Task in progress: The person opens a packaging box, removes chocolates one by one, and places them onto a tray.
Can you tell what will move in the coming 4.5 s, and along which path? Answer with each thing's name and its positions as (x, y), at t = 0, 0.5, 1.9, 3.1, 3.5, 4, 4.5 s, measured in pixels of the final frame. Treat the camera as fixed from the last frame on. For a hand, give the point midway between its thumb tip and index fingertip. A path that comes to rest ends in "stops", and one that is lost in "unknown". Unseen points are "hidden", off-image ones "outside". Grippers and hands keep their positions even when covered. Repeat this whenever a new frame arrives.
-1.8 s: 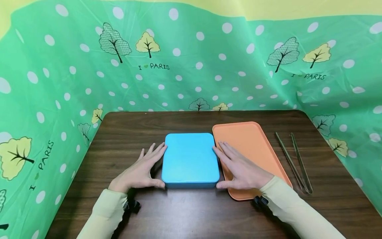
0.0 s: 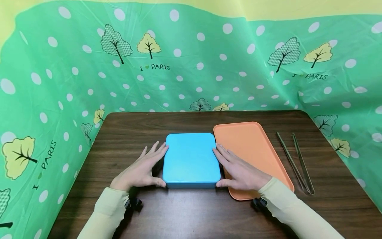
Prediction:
blue square box lid: hidden hidden (192, 156) (195, 147) (195, 145) stops

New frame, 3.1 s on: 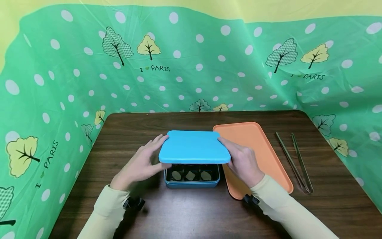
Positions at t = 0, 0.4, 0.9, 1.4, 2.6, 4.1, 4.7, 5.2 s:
blue square box lid: (194, 147) (195, 144) (193, 141) (192, 144) (184, 147) (132, 156) (132, 160) (133, 161)
left hand: (175, 149) (171, 143) (170, 148) (171, 141) (165, 142) (115, 152) (116, 156) (116, 158)
right hand: (224, 145) (226, 142) (228, 148) (223, 138) (212, 149) (157, 165) (155, 173) (153, 176)

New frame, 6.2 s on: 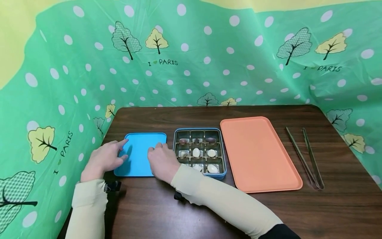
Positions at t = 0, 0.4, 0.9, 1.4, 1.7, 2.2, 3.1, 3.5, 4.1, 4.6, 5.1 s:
metal tongs: (305, 157) (305, 157) (305, 157) (305, 157) (305, 157) (305, 159) (303, 148) (289, 140) (247, 129) (222, 130) (205, 135)
left hand: (132, 148) (158, 145) (181, 150) stops
right hand: (159, 160) (170, 151) (225, 135) (291, 140) (315, 151) (318, 164) (323, 158) (306, 148) (265, 138) (239, 136) (230, 143)

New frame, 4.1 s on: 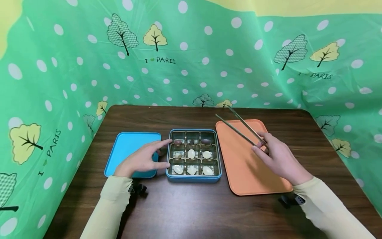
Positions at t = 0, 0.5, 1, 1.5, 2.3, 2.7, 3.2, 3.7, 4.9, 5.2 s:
metal tongs: (248, 131) (223, 132) (206, 136) (201, 135) (199, 127) stops
right hand: (261, 141) (237, 138) (228, 145) (215, 134) (210, 125) (208, 123) (209, 124) (208, 124) (206, 125) (206, 126)

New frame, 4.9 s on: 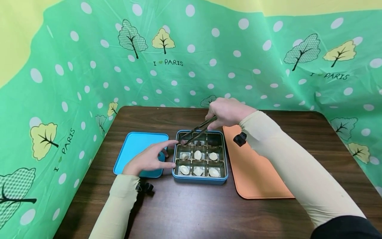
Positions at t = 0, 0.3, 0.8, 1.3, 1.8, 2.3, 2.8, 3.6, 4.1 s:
metal tongs: (202, 128) (202, 129) (204, 130) (207, 131) (212, 128) (241, 122) (266, 128) (268, 135) (269, 135)
brown heart-shaped chocolate: (184, 142) (183, 142) (184, 142) (184, 140) (185, 135) (207, 125) (231, 129) (234, 135) (233, 136)
right hand: (212, 126) (212, 128) (214, 129) (218, 130) (226, 127) (256, 124) (282, 132) (279, 137) (281, 136)

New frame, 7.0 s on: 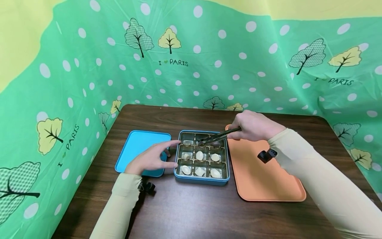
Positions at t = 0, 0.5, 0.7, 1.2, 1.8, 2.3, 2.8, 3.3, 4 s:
metal tongs: (223, 135) (225, 136) (226, 137) (229, 139) (233, 138) (251, 135) (273, 137) (286, 142) (286, 146)
dark square chocolate: (201, 143) (201, 142) (200, 142) (201, 140) (204, 137) (218, 130) (240, 129) (253, 133) (252, 136)
right hand: (238, 140) (238, 140) (239, 141) (242, 141) (249, 141) (266, 138) (290, 142) (303, 146) (305, 151)

